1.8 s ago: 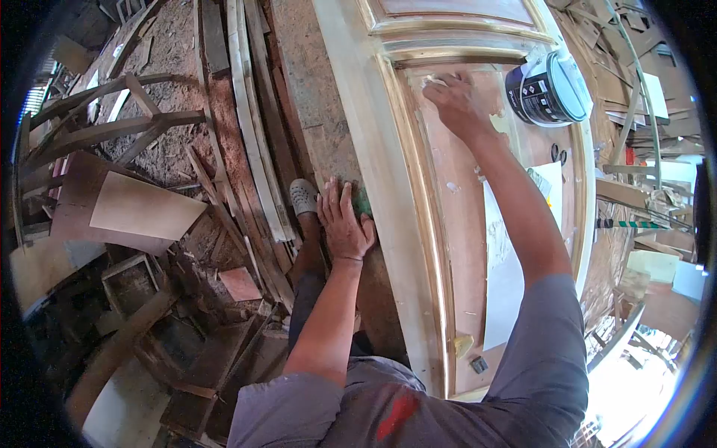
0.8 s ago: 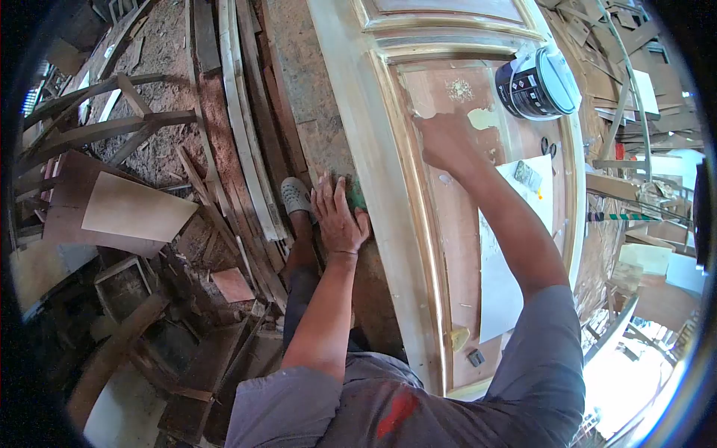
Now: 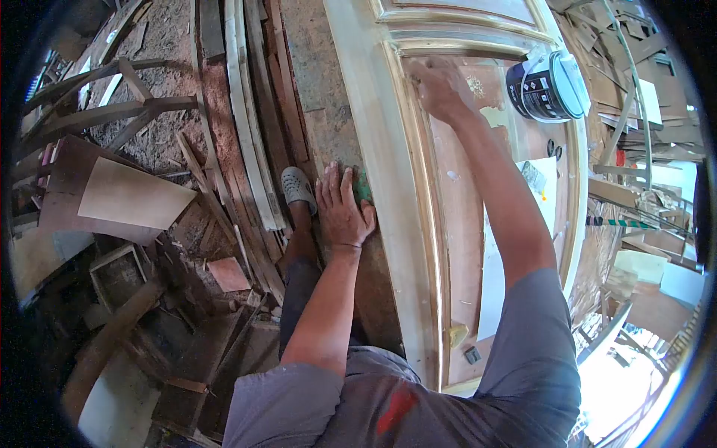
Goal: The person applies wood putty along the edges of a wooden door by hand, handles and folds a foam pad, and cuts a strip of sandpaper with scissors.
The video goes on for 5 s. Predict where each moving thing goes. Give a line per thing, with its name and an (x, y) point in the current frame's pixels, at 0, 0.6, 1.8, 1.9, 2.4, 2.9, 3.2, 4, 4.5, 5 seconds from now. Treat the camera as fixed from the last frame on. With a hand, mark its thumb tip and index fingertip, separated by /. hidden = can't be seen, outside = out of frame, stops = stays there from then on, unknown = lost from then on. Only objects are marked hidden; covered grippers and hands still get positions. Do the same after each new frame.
right hand: (420, 81)/(414, 72) (418, 74)/(410, 62) (515, 254)/(519, 251) (503, 247)/(506, 243) (459, 175)/(446, 167) (469, 297)/(466, 296) (500, 286)/(504, 284) (458, 256)/(460, 253) (464, 283)/(464, 257) (459, 293)/(454, 269)

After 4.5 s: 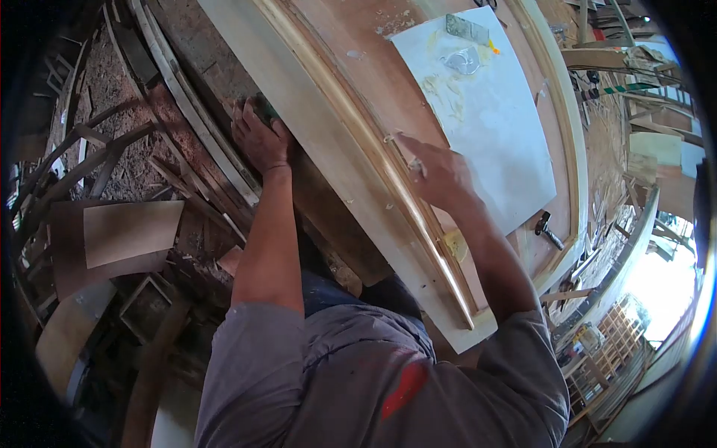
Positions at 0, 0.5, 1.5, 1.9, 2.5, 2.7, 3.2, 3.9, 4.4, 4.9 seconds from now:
small yellow foam scrap: (454, 244) (454, 244) (454, 244) (454, 244) (448, 244) (446, 244) (466, 273) stops
right hand: (419, 166)/(402, 131) (424, 183)/(407, 156) (405, 140)/(386, 124) (386, 140)/(382, 139) (440, 246)/(443, 243) (454, 243)/(451, 240) (492, 260)/(495, 253) (502, 158)/(503, 149) (445, 74)/(429, 65) (462, 111)/(447, 103)

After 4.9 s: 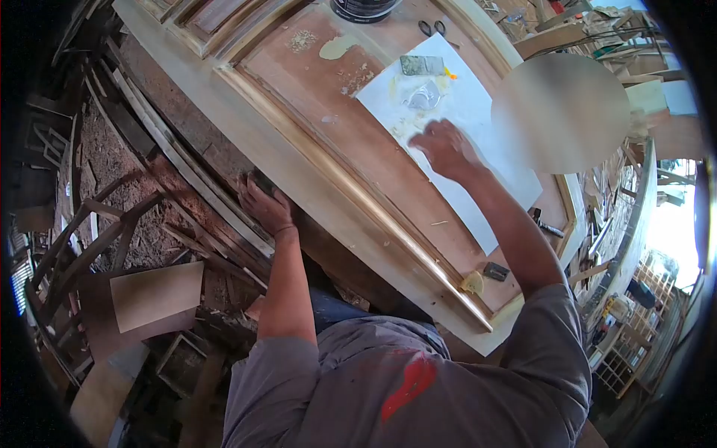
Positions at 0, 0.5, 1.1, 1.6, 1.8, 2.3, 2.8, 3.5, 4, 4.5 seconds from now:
small yellow foam scrap: (472, 282) (472, 282) (472, 282) (472, 282) (474, 288) (492, 258) stops
left hand: (272, 187)/(247, 175) (273, 186)/(250, 175) (264, 184)/(243, 174) (474, 284)/(485, 276) (480, 292)/(490, 284) (479, 272)/(490, 263) (438, 286)/(450, 279) (439, 294)/(451, 285) (444, 296)/(456, 288) (468, 296)/(470, 287)
right hand: (430, 148)/(416, 144) (435, 176)/(426, 170) (515, 293)/(517, 284) (491, 328)/(493, 325) (496, 328)/(497, 325) (497, 326)/(503, 322) (489, 313)/(499, 306) (492, 320)/(502, 314) (489, 315)/(497, 308) (479, 308)/(491, 301)

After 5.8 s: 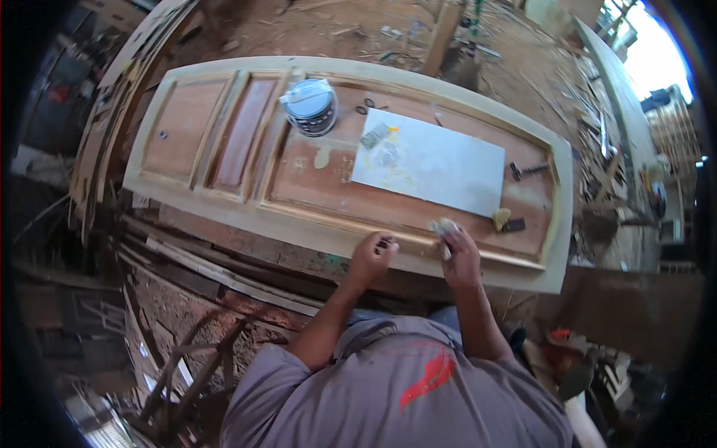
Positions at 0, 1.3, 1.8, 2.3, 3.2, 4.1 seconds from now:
large yellow foam pad: hidden hidden hidden hidden (103, 79) (115, 71)
curled brown sandpaper strip: hidden hidden hidden hidden (101, 81) (118, 69)
left hand: (392, 246)/(390, 238) (287, 332)/(280, 326) (190, 313)/(188, 310) (157, 308)/(155, 306) (109, 193)/(109, 192) (127, 78)/(126, 74)
right hand: (449, 232)/(444, 224) (346, 246)/(344, 238) (289, 199)/(291, 189) (226, 189)/(231, 169) (179, 162)/(186, 155) (140, 159)/(142, 154)

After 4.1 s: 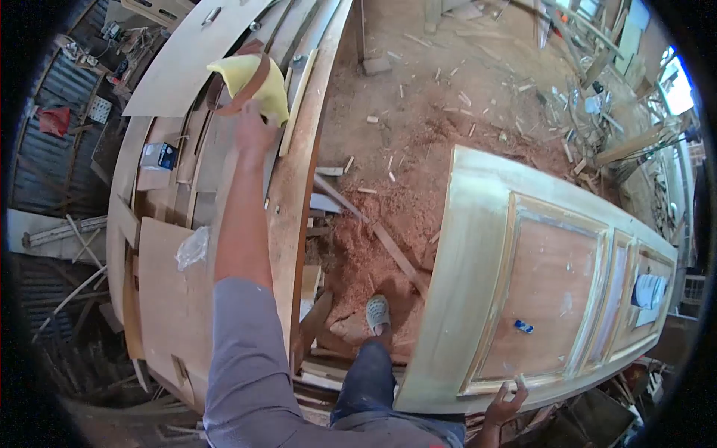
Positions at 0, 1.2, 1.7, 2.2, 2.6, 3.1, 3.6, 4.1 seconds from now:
large yellow foam pad: (253, 85) (166, 70) hidden hidden hidden hidden hidden hidden
curled brown sandpaper strip: (253, 81) (240, 91) (564, 353) (579, 362) (568, 361) (561, 344) stops
left hand: (266, 113)/(255, 99) (265, 135)/(259, 122) (510, 433)/(525, 421) (576, 422)/(586, 415) (578, 422)/(572, 411) unknown
right hand: (507, 386)/(518, 379) (468, 353)/(481, 346) (533, 425)/(553, 375) outside/(587, 435) outside unknown

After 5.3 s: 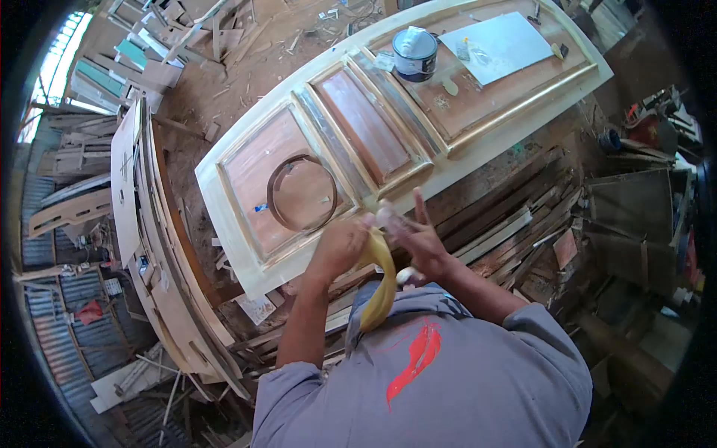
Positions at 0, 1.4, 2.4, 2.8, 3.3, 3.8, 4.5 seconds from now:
large yellow foam pad: (378, 272) (483, 162) (500, 118) (468, 135) (474, 94) (476, 117) (520, 88)
left hand: (360, 220)/(363, 230) (444, 157)/(451, 153) (475, 104)/(481, 114) (427, 106)/(439, 104) (464, 97)/(451, 80) (460, 104)/(463, 106) (507, 67)/(494, 60)
right hand: (407, 289)/(393, 212) (525, 173)/(470, 127) (532, 142)/(491, 137) (559, 108)/(516, 91) (507, 77)/(458, 86) (551, 65)/(498, 70) (578, 66)/(540, 48)

